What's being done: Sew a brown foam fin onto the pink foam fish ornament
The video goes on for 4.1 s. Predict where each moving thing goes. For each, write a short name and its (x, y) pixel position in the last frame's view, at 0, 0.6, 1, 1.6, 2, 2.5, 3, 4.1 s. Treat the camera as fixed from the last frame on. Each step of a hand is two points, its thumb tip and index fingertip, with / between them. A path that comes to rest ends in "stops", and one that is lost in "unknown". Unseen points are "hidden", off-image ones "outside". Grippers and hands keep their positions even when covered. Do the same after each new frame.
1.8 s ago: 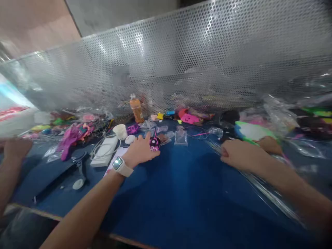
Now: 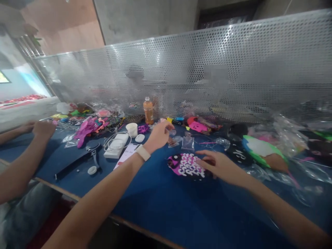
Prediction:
pink foam fish ornament: (187, 166) (188, 167) (190, 167) (185, 169) (176, 176) stops
small clear bag of brown foam: (173, 142) (173, 137) (182, 144) (173, 139) (182, 145) (184, 150) (181, 144) (185, 151)
left hand: (168, 135)/(173, 132) (169, 141)/(170, 137) (183, 152)/(181, 147) (178, 144)/(174, 141) (181, 152)/(179, 147) (185, 155)/(186, 149) (179, 151)/(181, 147) (186, 158)/(186, 153)
right hand: (196, 160)/(193, 154) (196, 160)/(195, 158) (197, 155)/(195, 149) (194, 158)/(193, 159) (196, 155)/(195, 151) (193, 151)/(194, 149) (186, 150)/(186, 145) (191, 152)/(189, 151)

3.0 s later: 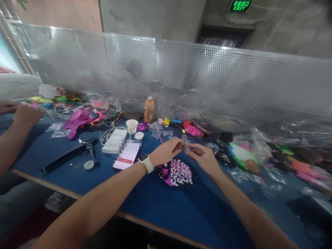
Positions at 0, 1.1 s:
small clear bag of brown foam: (183, 145) (187, 152)
left hand: (181, 151)/(182, 147) (186, 158)/(186, 154)

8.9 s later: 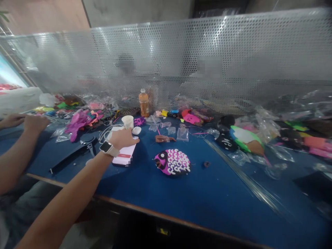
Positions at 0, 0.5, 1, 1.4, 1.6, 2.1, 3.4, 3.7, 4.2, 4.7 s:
small clear bag of brown foam: (164, 139) (164, 139) (164, 139) (164, 139) (164, 139) (164, 139) (164, 139) (172, 137) (180, 140) (178, 134)
small brown foam piece: (206, 165) (206, 165) (208, 162) (207, 161) (207, 160) (207, 161) (193, 145) (190, 143) (189, 141) (200, 140)
left hand: (140, 140)/(130, 133) (139, 140)/(130, 131) (139, 140)/(130, 133) (139, 142)/(132, 132) (139, 143)/(132, 131) (139, 143)/(131, 130) (161, 141)/(162, 131) (171, 141)/(174, 135) (179, 145)/(182, 133) (174, 137)/(179, 131)

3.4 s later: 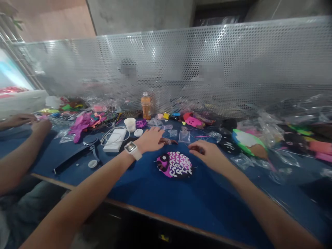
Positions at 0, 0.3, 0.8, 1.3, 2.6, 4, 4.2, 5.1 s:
small clear bag of brown foam: (167, 141) (174, 140) (181, 142) (180, 136) (152, 131) (185, 145) (184, 142) (183, 142)
small brown foam piece: (195, 148) (192, 146) (190, 144) (201, 143) hidden hidden (197, 145) (197, 146)
left hand: (163, 143)/(164, 134) (173, 144)/(175, 137) (180, 148)/(184, 136) (175, 140)/(180, 134) (151, 135)/(150, 133) (182, 148)/(187, 146) (180, 145)/(186, 141) (183, 146)/(184, 141)
right hand: (190, 151)/(189, 149) (189, 147)/(187, 147) (187, 147)/(188, 141) (201, 135)/(199, 136) (194, 142)/(192, 144) (187, 149)/(189, 149) (191, 145)/(191, 145) (189, 147)/(187, 145)

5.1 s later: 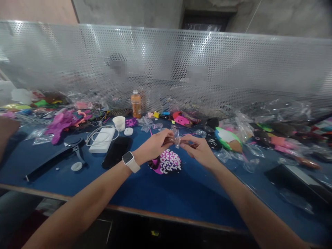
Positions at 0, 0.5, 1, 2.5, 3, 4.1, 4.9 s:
small clear bag of brown foam: (173, 139) (173, 142) (173, 145) (172, 142) (170, 137) (141, 138) (141, 138)
left hand: (173, 144)/(175, 138) (172, 141)/(173, 141) (175, 147)/(176, 147) (170, 145)/(170, 143) (167, 142)/(164, 140) (176, 155)/(170, 145) (172, 149)/(168, 151)
right hand: (179, 144)/(177, 142) (179, 145)/(178, 143) (176, 147)/(175, 149) (180, 144)/(179, 144) (182, 143)/(182, 145) (183, 146)/(182, 138) (187, 135)/(188, 145)

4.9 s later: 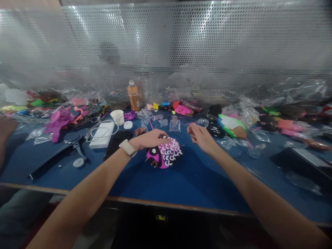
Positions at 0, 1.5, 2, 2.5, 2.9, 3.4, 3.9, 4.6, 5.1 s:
pink foam fish ornament: (163, 152) (159, 163) (159, 159) (169, 166) (173, 170) stops
small brown foam piece: (190, 131) (180, 141) (172, 142) (175, 142) (175, 144) hidden hidden (175, 136) (174, 135)
left hand: (173, 140)/(170, 142) (177, 146)/(176, 148) (175, 139)/(171, 142) (178, 140)/(176, 141) (178, 143)/(177, 145) (177, 144)/(175, 146) (176, 144)/(175, 145) (174, 138)/(177, 132) (176, 139)/(176, 132)
right hand: (189, 125)/(190, 135) (178, 137)/(182, 146) (171, 142)/(179, 149) (172, 144)/(180, 150) (174, 144)/(184, 152) unknown

